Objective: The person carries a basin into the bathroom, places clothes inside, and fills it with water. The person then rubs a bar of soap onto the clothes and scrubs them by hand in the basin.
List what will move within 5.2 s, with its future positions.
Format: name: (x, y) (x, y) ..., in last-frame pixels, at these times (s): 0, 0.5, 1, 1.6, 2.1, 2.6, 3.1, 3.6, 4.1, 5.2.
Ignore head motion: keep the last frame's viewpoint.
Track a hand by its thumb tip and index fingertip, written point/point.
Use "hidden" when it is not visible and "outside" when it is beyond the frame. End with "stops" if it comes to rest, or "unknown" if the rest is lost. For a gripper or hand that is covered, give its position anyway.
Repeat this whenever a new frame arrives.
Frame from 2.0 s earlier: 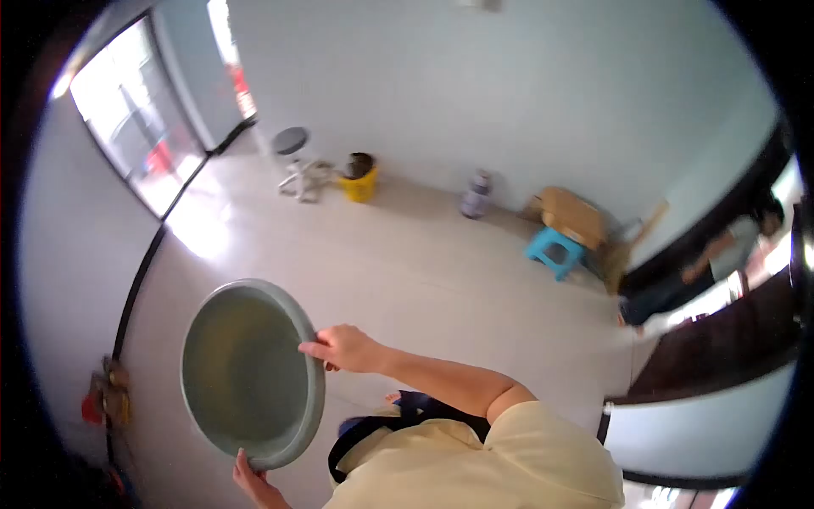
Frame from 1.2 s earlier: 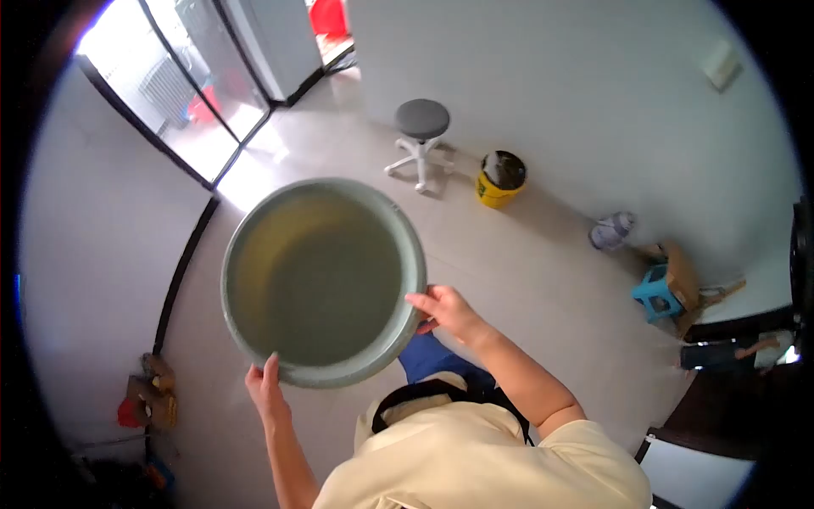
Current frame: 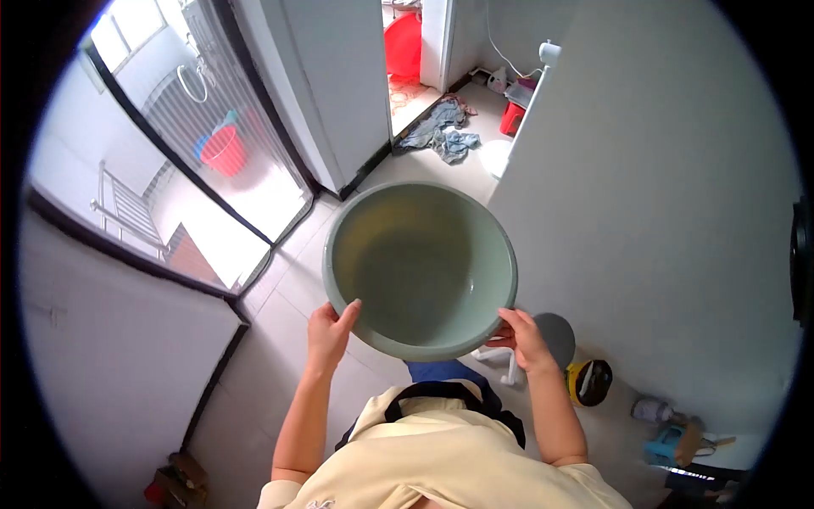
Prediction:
green plastic basin: (420, 270) (334, 139) (422, 62) (451, 25) (420, 26) (385, 8) (355, 3) (309, 19) (287, 30) (300, 44)
left hand: (353, 304)/(353, 311) (281, 183)/(283, 188) (384, 67)/(379, 78) (424, 27)/(422, 33) (413, 48)/(415, 52) (370, 17)/(368, 21) (345, 6)/(344, 9) (306, 19)/(305, 23) (288, 31)/(287, 35) (307, 30)/(309, 34)
right hand: (503, 308)/(490, 313) (387, 133)/(383, 146) (462, 72)/(458, 80) (479, 28)/(476, 34) (435, 11)/(439, 14) (406, 1)/(406, 4) outside/(375, 1) (349, 2)/(348, 4) (316, 7)/(316, 7) (259, 51)/(255, 49)

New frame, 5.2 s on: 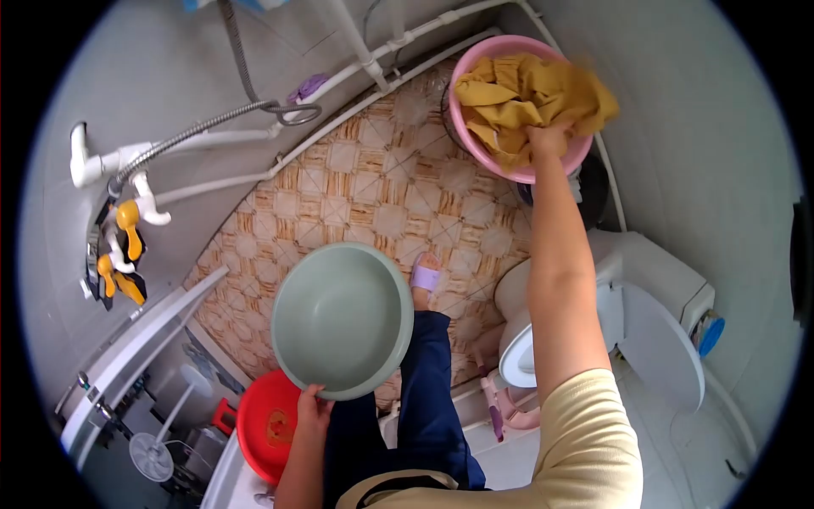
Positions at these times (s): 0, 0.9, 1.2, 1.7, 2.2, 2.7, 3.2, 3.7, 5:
green plastic basin: (342, 321) (348, 295) (332, 278) (329, 296) (276, 247) (301, 228) (334, 220) (343, 212) (346, 223)
mustard yellow trousers: (532, 104) (585, 484) (454, 379) (278, 323) (285, 244) (307, 227) (338, 218) (347, 210) (346, 215)
left hand: (321, 386)/(316, 375) (334, 348)/(320, 329) (341, 357)/(338, 339) (319, 356)/(316, 342) (288, 310)/(283, 305) (302, 285)/(300, 282) (339, 264)/(336, 260) (360, 253)/(353, 247) (371, 210)/(365, 203)
right hand: (521, 126)/(565, 112) (548, 464)/(553, 394) (462, 349)/(465, 325) (281, 313)/(282, 278) (127, 222)/(128, 205) (304, 180)/(309, 174) (381, 228)/(388, 221) (391, 206)/(397, 200) (361, 223)/(360, 212)

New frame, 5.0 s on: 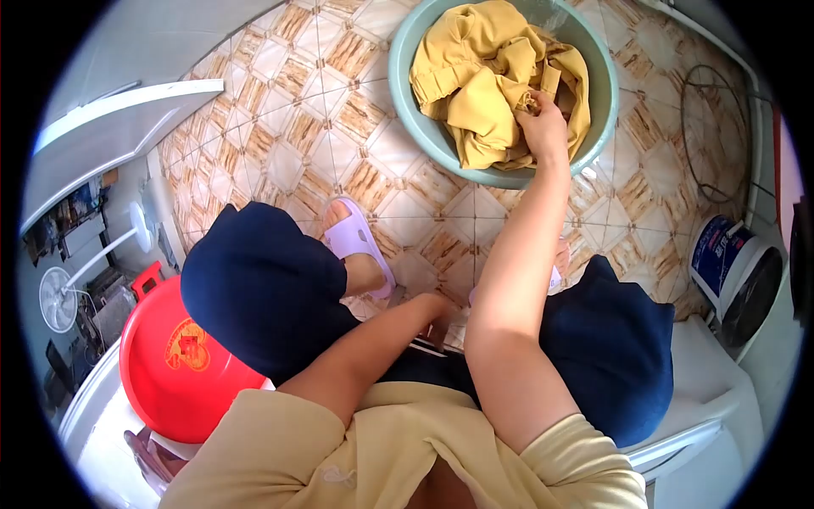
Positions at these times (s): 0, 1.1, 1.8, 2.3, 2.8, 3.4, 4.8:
mustard yellow trousers: (499, 84) (490, 94) (569, 141) (549, 109) (615, 39) (613, 177) (721, 205)
left hand: (534, 113)/(531, 95) (448, 118)/(456, 125) (488, 211)/(459, 146) (404, 131)/(366, 88) unknown
right hand: (526, 115)/(532, 97) (507, 132)/(540, 119) unknown

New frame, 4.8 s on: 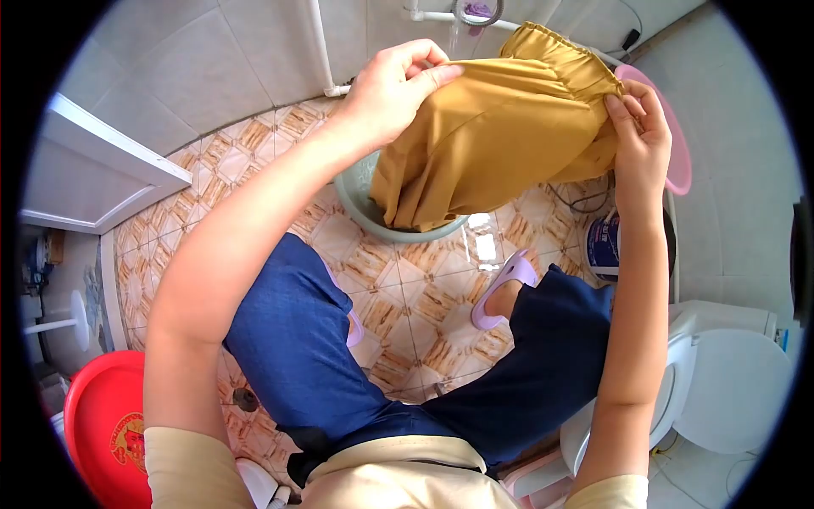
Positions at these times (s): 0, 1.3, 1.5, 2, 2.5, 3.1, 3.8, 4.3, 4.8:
green plastic basin: (394, 191) (394, 191) (394, 191) (424, 174) (416, 170) (409, 172) stops
mustard yellow trousers: (499, 134) (495, 93) (458, 103) (390, 160) (400, 176) stops
left hand: (456, 77)/(449, 85) (372, 61)/(381, 63) (355, 55)/(367, 54) (375, 137)/(369, 104) (423, 211)/(422, 195) (419, 226)/(419, 213) (397, 256)/(392, 224) unknown
right hand: (612, 95)/(613, 88) (669, 106)/(666, 98) (606, 119)/(600, 116) (438, 195)/(455, 175) (448, 215)/(462, 194) (426, 224)/(432, 213) (425, 256)/(439, 224) stops

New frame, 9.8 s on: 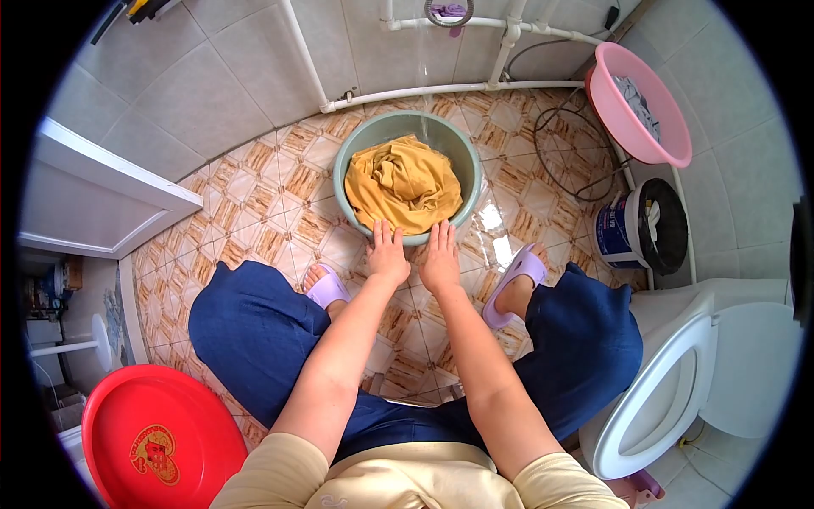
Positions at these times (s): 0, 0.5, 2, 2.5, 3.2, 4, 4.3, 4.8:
green plastic basin: (407, 177) (407, 177) (402, 242) stops
mustard yellow trousers: (403, 186) (403, 186) (401, 249) (401, 254) (405, 253) (397, 249) (408, 248) (401, 255)
left hand: (403, 264)/(397, 228) (405, 253)/(400, 228) (429, 314)/(417, 305) (395, 241)/(384, 223) (395, 239)/(382, 227) (367, 196)/(381, 213) (376, 205)/(387, 217) (399, 245)/(388, 234)
right hand: (421, 263)/(439, 224) (469, 46)/(481, 37) (411, 228)/(422, 211) (400, 245)/(409, 225) (397, 242)/(407, 224) (409, 189)/(416, 201) (428, 209)/(421, 227) (410, 240)/(425, 229)

